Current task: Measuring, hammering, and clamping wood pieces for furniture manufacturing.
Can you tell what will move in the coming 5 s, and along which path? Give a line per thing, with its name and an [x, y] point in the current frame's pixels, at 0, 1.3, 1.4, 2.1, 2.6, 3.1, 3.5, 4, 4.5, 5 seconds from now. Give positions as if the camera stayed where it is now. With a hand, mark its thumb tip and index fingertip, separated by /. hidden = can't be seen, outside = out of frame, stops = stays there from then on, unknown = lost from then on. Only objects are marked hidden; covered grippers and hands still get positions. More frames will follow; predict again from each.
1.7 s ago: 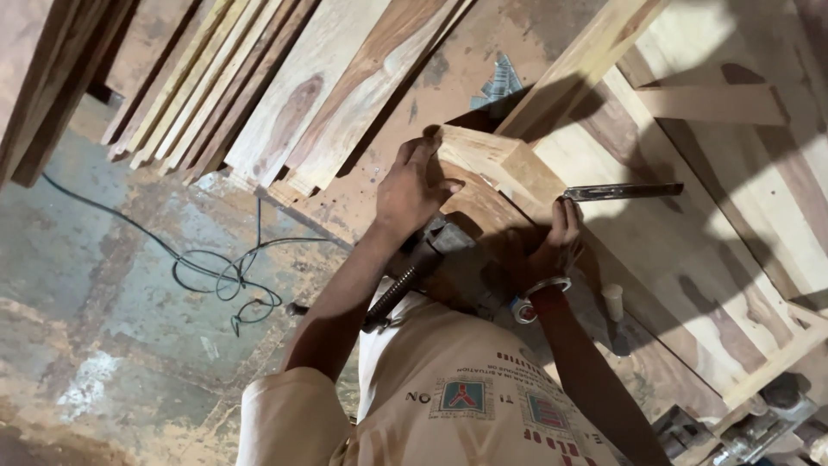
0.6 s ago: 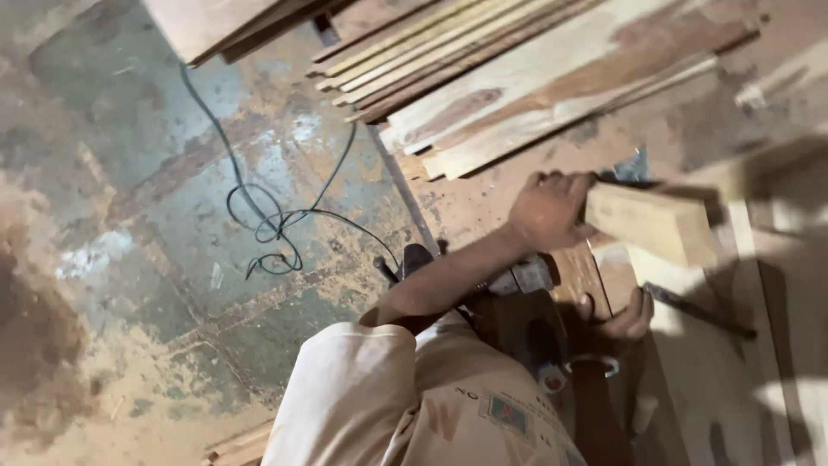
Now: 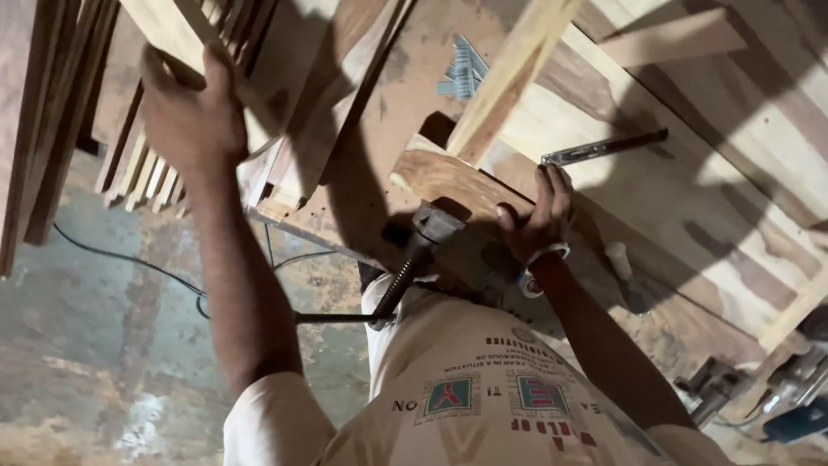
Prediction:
wooden-handled hammer: hidden [764, 375] [764, 375] [764, 375] [764, 375] [764, 375] [764, 375] [764, 375] [764, 375] [742, 354]
striped wooden panel: [686, 142] [686, 142] [686, 142] [686, 142] [700, 132] [692, 127] [685, 122] [680, 115] [666, 126] [675, 160]
left hand: [213, 61]/[146, 52] [443, 176]/[428, 107] [439, 170]/[422, 102] [454, 162]/[432, 108] [430, 140]/[435, 115] [431, 144]/[423, 115] [455, 157]/[431, 102] [453, 154]/[436, 96] [468, 176]/[443, 120] [706, 208]/[720, 178]
right hand: [498, 205]/[541, 170] [501, 224]/[550, 178] [503, 228]/[546, 176] [668, 324]/[666, 309] [741, 332]/[748, 330] [751, 339]/[753, 332] [745, 337]/[748, 341] [741, 346]/[765, 357] [725, 357]/[751, 359] [715, 373]/[722, 379]

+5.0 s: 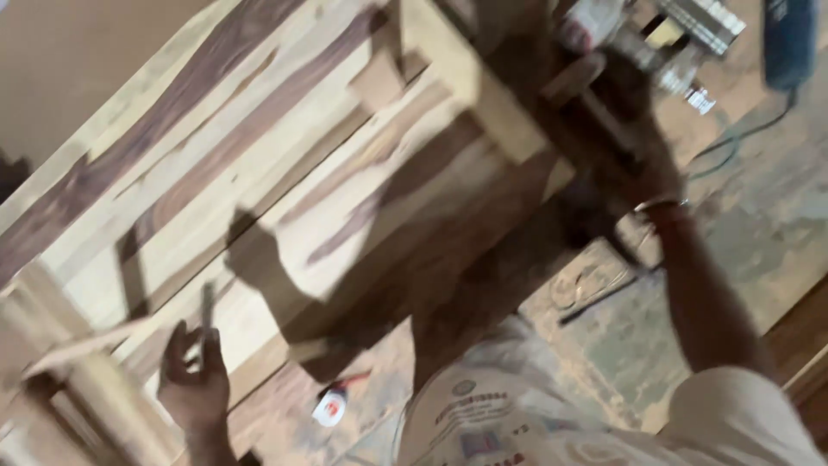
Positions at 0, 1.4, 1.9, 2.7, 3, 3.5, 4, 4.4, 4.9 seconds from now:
wooden-handled hammer: [605, 116] outside outside outside outside outside outside outside outside
left hand: [207, 333]/[177, 326] [375, 31]/outside [380, 32]/outside [385, 33]/outside [383, 48]/outside [377, 44]/outside [382, 52]/outside [383, 46]/outside [371, 58]/outside
right hand: [614, 165]/[633, 153] outside outside outside outside outside outside outside outside

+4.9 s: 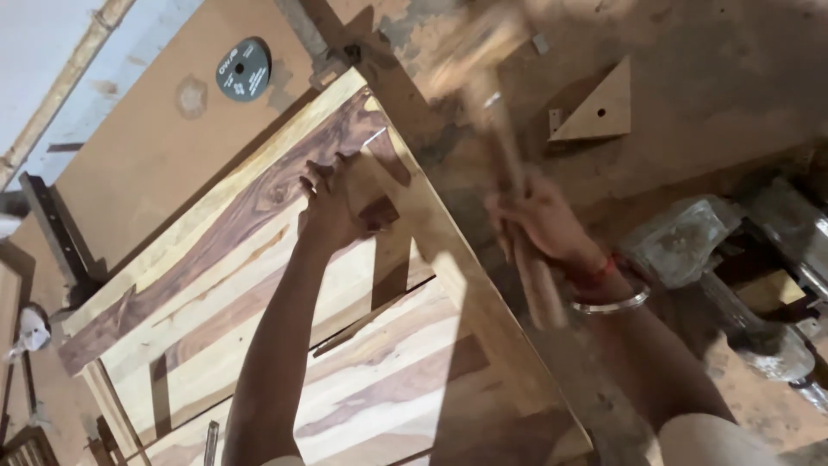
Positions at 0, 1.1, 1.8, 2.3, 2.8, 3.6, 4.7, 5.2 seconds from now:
wooden-handled hammer: [502, 149] [485, 160] [641, 125] [534, 131] [506, 116] [506, 116] [735, 135] [702, 137]
left hand: [381, 227]/[352, 152] [390, 225]/[349, 146] [393, 218]/[345, 140] [394, 224]/[343, 147] [400, 229]/[348, 152] [399, 227]/[345, 148] [390, 225]/[336, 150] [381, 221]/[332, 148]
right hand: [485, 207]/[492, 222] [486, 203]/[482, 198] [594, 128]/[571, 135] [515, 167]/[520, 163] [405, 154]/[411, 115] [403, 151]/[403, 114] [549, 197]/[551, 172] [701, 146]/[686, 123]

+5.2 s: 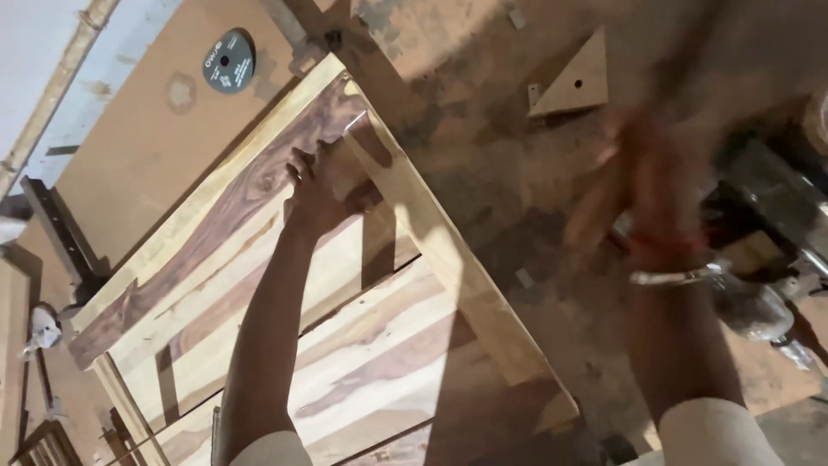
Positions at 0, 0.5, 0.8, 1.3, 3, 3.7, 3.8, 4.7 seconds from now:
wooden-handled hammer: [657, 110] [500, 116] [486, 100] [494, 137] stops
metal bar clamp: hidden hidden hidden hidden [577, 441] [570, 417] [570, 418] [584, 419]
left hand: [374, 215]/[324, 146] [381, 216]/[337, 149] [385, 208]/[330, 144] [397, 208]/[344, 137] [387, 388]/[349, 366] [390, 384]/[352, 360] stops
right hand: [655, 118]/[642, 98] [483, 177]/[490, 150] [494, 161]/[509, 111] [393, 134]/[387, 116] unknown

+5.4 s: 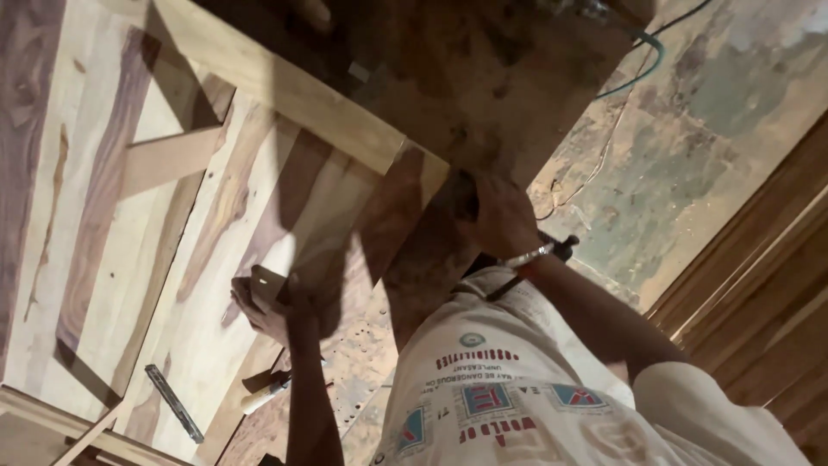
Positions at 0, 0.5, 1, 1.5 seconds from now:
metal bar clamp: [466, 201] [501, 193] [492, 196] [486, 196]
left hand: [295, 276]/[250, 272] [464, 274]/[465, 262] [520, 291]/[517, 279] [535, 277]/[531, 248]
right hand: [455, 215]/[469, 168] [523, 200]/[540, 162] [577, 232]/[575, 221] [589, 209]/[598, 189]

